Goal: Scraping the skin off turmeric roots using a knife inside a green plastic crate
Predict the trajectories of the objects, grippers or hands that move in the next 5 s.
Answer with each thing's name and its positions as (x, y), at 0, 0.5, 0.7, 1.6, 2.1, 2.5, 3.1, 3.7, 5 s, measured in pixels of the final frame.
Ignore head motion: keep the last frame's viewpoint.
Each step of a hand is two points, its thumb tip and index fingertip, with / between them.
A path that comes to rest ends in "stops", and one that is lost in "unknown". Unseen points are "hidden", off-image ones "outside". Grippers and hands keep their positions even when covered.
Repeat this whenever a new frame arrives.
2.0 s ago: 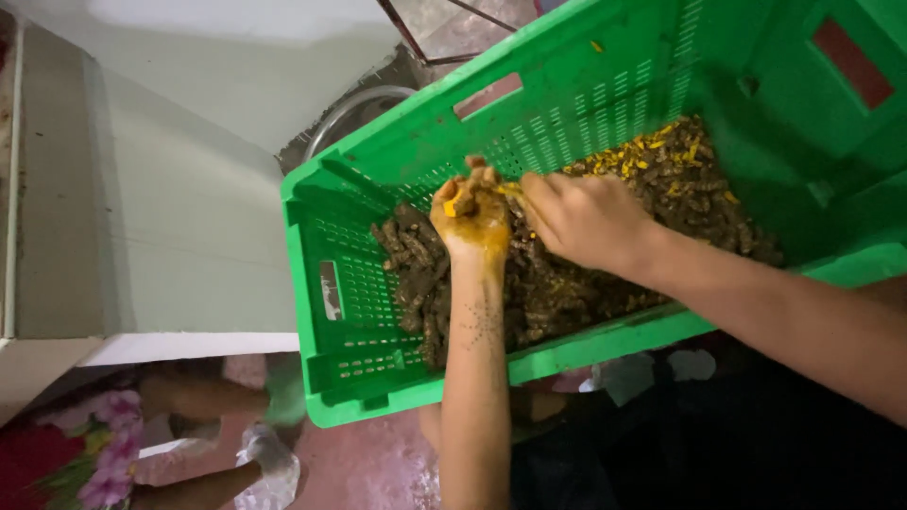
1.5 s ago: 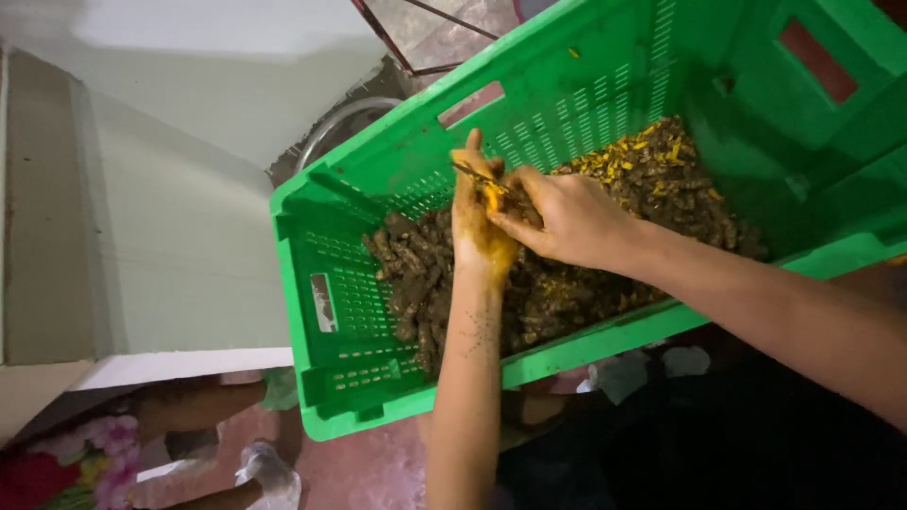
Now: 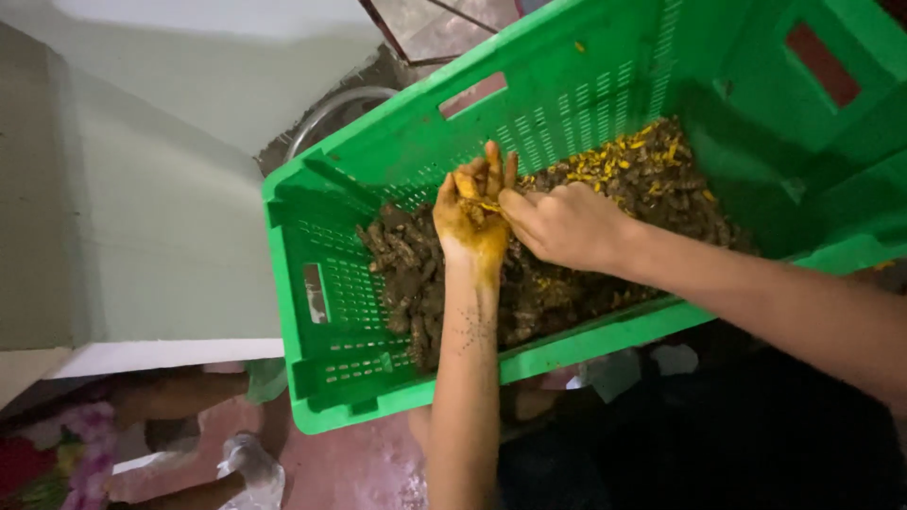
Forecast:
kitchen knife: (499, 208) (494, 209) (496, 214) (503, 192) (493, 234) (513, 211) (544, 173) (587, 186) hidden
small peeled turmeric root: (469, 191) (462, 191) (460, 196) (469, 201) (474, 190) (469, 178) (495, 191) (485, 203) hidden
left hand: (450, 171)/(464, 174) (440, 165)/(453, 163) (437, 167)/(449, 161) (442, 150)/(469, 156) (451, 144)/(489, 123) (439, 142)/(456, 99) (480, 140)/(494, 146) (475, 160)/(474, 174) (381, 367)/(388, 346)
right hand: (512, 222)/(499, 196) (511, 219)/(494, 194) (517, 222)/(495, 197) (516, 204)/(505, 182) (504, 244)/(487, 218) (518, 221)/(505, 200) (532, 208)/(558, 161) (557, 209)/(579, 207) (628, 310)/(620, 343)

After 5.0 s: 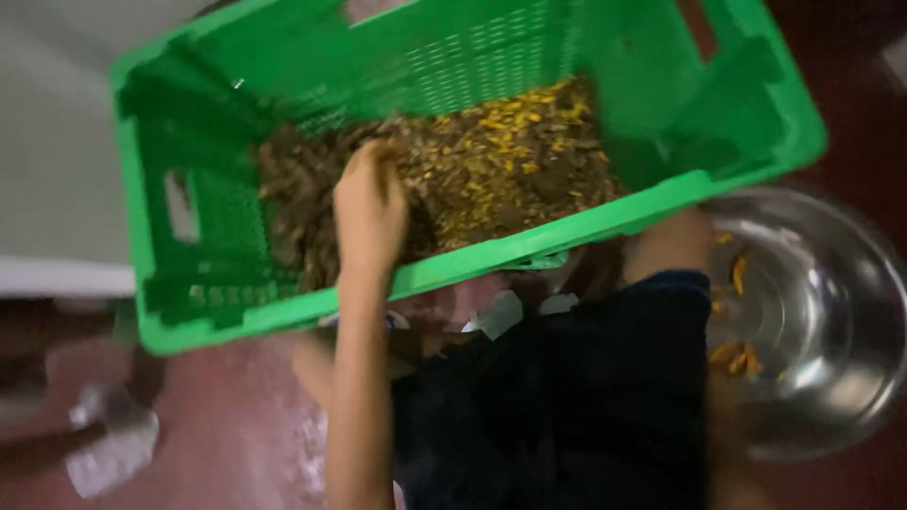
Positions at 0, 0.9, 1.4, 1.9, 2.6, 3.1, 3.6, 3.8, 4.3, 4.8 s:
kitchen knife: hidden hidden hidden (693, 37) (558, 136) (558, 110) outside (531, 6) (537, 32) (545, 26)
long knobby turmeric root: hidden hidden hidden hidden hidden (413, 89) (476, 19) (470, 4) (485, 24) (486, 24)
left hand: (384, 171)/(396, 152) (484, 121)/(481, 119) (523, 145)/(517, 146) (527, 150)/(517, 145) (382, 133)/(389, 108) (416, 95)/(411, 77) outside/(451, 2) outside outside outside/(459, 7)
right hand: (605, 210)/(589, 237) (793, 295)/(783, 302) unknown

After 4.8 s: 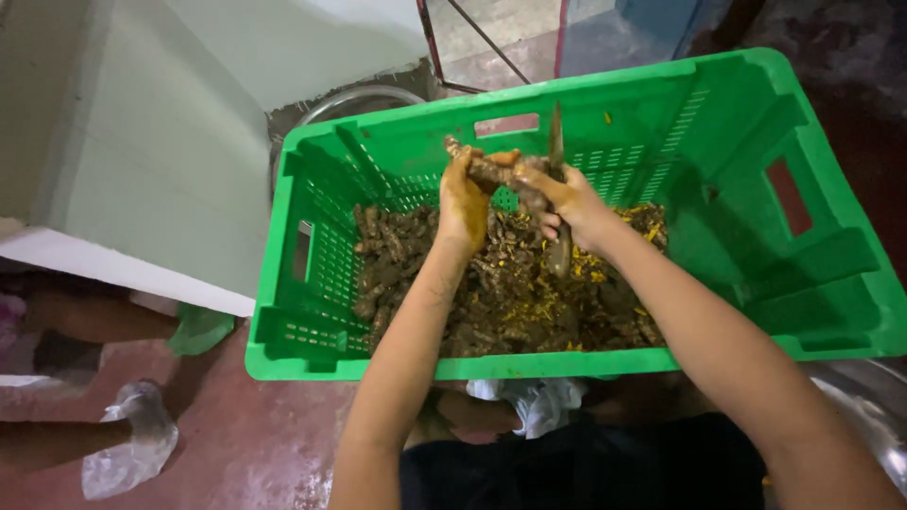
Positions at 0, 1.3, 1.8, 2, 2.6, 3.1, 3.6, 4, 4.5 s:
kitchen knife: (557, 177) (557, 191) (576, 175) (585, 168) (614, 145) (595, 153) (576, 166) (556, 185) (530, 176)
long knobby turmeric root: (502, 171) (527, 147) (547, 155) (537, 147) (534, 185) (520, 161) (496, 133) (511, 152) (498, 141)
left hand: (465, 147)/(478, 154) (537, 198)/(521, 155) (542, 193)/(544, 170) (538, 189)/(534, 168) (511, 212)/(515, 192) (494, 174)/(484, 150) (518, 174)/(494, 139) (529, 182)/(517, 154) (485, 153)/(493, 171)
right hand: (520, 175)/(526, 180) (559, 198)/(567, 184) (579, 174)/(588, 178) (582, 171)/(586, 174) (560, 161)/(577, 144) (551, 159)/(562, 180) (564, 151)/(563, 163) (550, 186)/(549, 196) (539, 185)/(531, 168)

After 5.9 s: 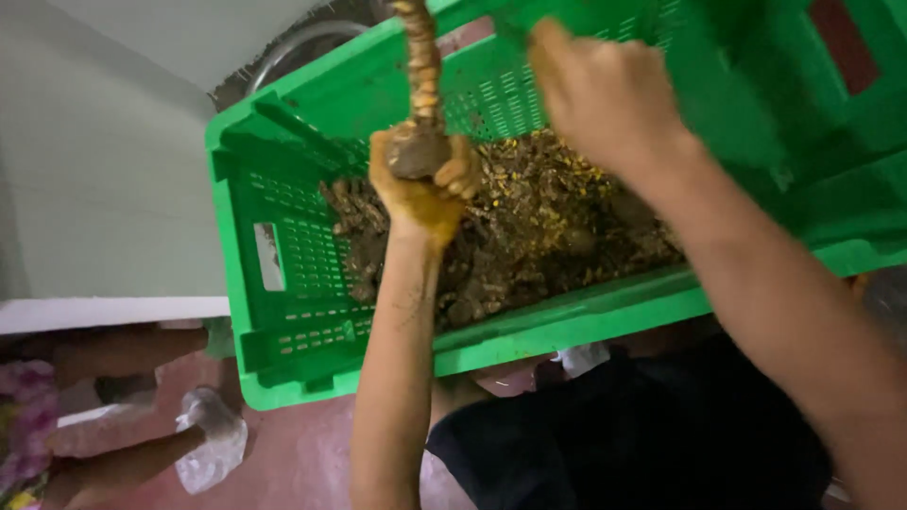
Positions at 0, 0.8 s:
long knobby turmeric root: (422, 96) (461, 98)
right hand: (530, 70)/(539, 63) (501, 106)/(502, 98)

